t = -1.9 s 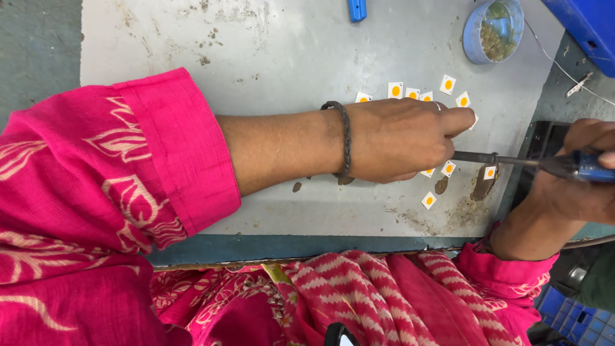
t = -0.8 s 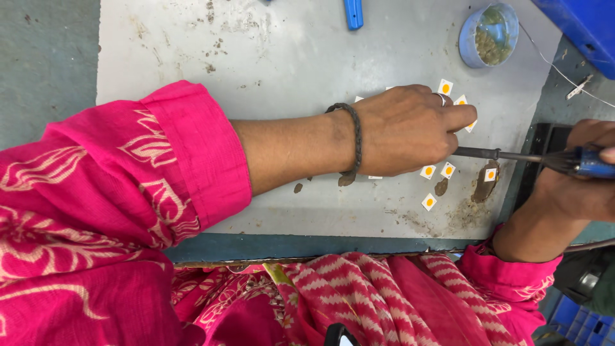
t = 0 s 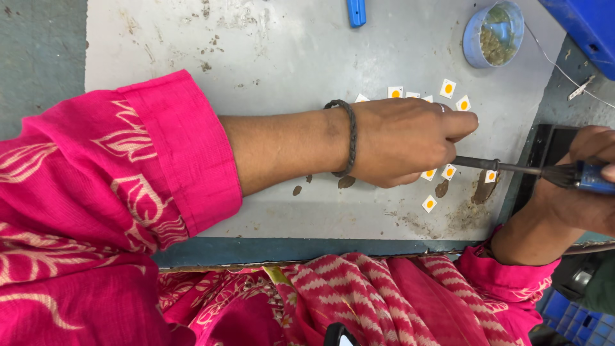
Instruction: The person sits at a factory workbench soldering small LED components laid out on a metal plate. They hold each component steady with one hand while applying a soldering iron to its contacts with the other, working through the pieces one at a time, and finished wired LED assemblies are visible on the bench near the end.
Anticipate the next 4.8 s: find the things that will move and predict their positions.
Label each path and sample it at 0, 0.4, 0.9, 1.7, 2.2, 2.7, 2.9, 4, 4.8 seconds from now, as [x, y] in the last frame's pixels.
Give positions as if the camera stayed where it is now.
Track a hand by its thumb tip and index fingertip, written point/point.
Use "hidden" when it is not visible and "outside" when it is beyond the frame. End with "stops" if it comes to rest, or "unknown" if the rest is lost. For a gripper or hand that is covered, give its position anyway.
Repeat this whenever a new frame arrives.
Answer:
blue-handled soldering iron: [571, 175] [563, 175] [562, 172] [559, 182] [574, 161] hidden hidden [600, 212] outside
short piece of solder wire: hidden hidden hidden hidden hidden hidden hidden [486, 232] [510, 220]
left hand: [415, 162]/[416, 159] [413, 166]/[411, 163] [415, 164]/[410, 162] [415, 157]/[421, 147] [440, 88]/[461, 68] [452, 14]/outside [511, 48]/[554, 21] [436, 242]/[438, 239] [463, 237]/[459, 189]

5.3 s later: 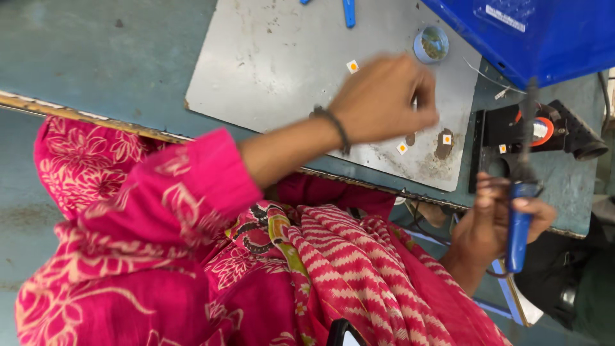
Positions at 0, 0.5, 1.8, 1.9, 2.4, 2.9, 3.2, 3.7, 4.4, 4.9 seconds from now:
blue-handled soldering iron: [525, 181] [545, 200] [498, 172] [498, 172] [515, 183] [505, 184] [503, 184] [514, 196] [507, 197] [516, 196]
short piece of solder wire: [414, 122] [376, 78] [370, 77] [370, 77] [372, 83] [372, 87] [372, 88] [373, 97] [373, 98] [369, 81]
left hand: [423, 119]/[412, 119] [419, 123]/[416, 120] [402, 130]/[402, 126] [402, 131]/[401, 126] [406, 136]/[404, 128] [406, 140]/[406, 134] [407, 140]/[407, 136] [410, 150]/[409, 148] [409, 150]/[407, 148] [399, 143]/[396, 136]
right hand: [483, 195]/[515, 204] [549, 231]/[572, 209] [516, 165]/[514, 172] [515, 166]/[514, 171] [540, 179]/[537, 184] [525, 179]/[529, 185] [525, 179]/[531, 185] [537, 193]/[537, 199] [526, 191]/[526, 198] [539, 193]/[537, 199]

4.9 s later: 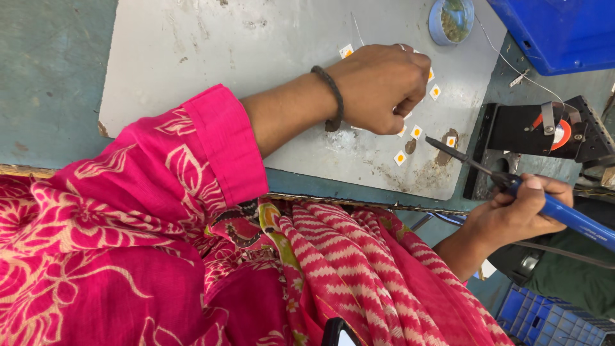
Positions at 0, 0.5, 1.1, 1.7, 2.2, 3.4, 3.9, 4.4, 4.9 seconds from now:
blue-handled soldering iron: [510, 184] [500, 182] [490, 178] [492, 166] [490, 162] [500, 169] [500, 207] [494, 212] [491, 207]
short piece of solder wire: [362, 42] [363, 45] [363, 48] [361, 36] [362, 37] [362, 37] [369, 74] [369, 79] [371, 80]
left hand: [394, 123]/[390, 115] [390, 124]/[387, 116] [382, 125]/[381, 121] [382, 112]/[380, 108] [381, 113]/[380, 110] [385, 117]/[381, 110] [390, 150]/[389, 144] [390, 152]/[396, 153] [394, 151]/[402, 153]
right hand: [536, 183]/[532, 189] [521, 180]/[528, 185] [512, 175]/[521, 182] [518, 163]/[521, 168] [515, 160]/[517, 165] [526, 167]/[530, 171] [528, 209]/[534, 210] [519, 212]/[531, 216] [515, 209]/[519, 213]

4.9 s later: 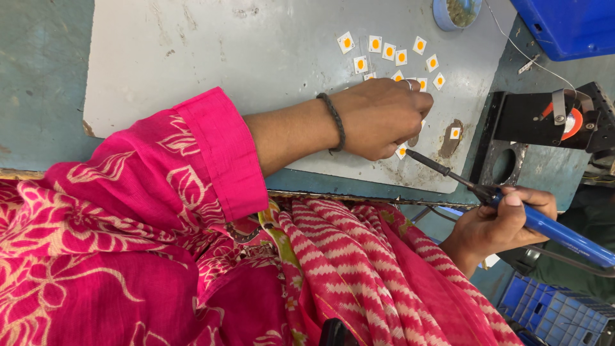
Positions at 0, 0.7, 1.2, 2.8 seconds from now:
blue-handled soldering iron: [493, 198] [493, 197] [489, 198] [497, 186]
left hand: [394, 143]/[403, 145] [382, 141]/[381, 137] [380, 140]/[386, 139] outside
right hand: [518, 199]/[522, 203] [519, 198]/[526, 202] [513, 196]/[517, 198] [527, 189]/[532, 187]

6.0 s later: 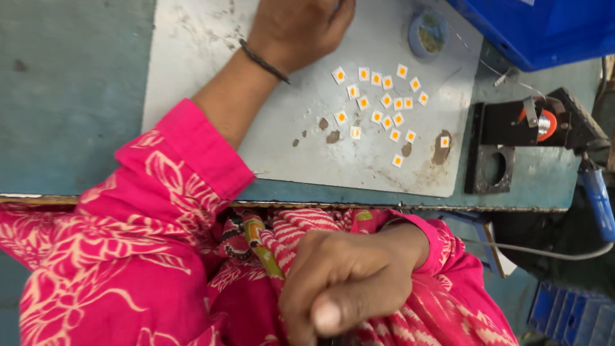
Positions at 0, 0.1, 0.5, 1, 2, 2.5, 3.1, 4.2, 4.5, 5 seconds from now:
right hand: [328, 320]/[321, 345] [320, 334]/outside outside/[329, 325] unknown

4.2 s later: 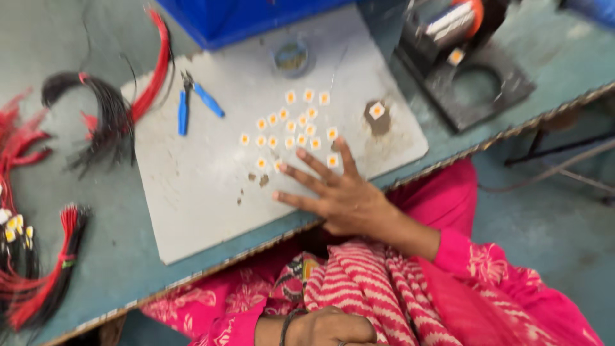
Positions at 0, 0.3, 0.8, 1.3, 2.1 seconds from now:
left hand: [353, 344]/[379, 339] outside outside outside [244, 308]/[254, 305]
right hand: [319, 204]/[275, 192] [320, 204]/[275, 184] [319, 207]/[281, 180] [324, 219]/[298, 177] [386, 221]/[364, 181]

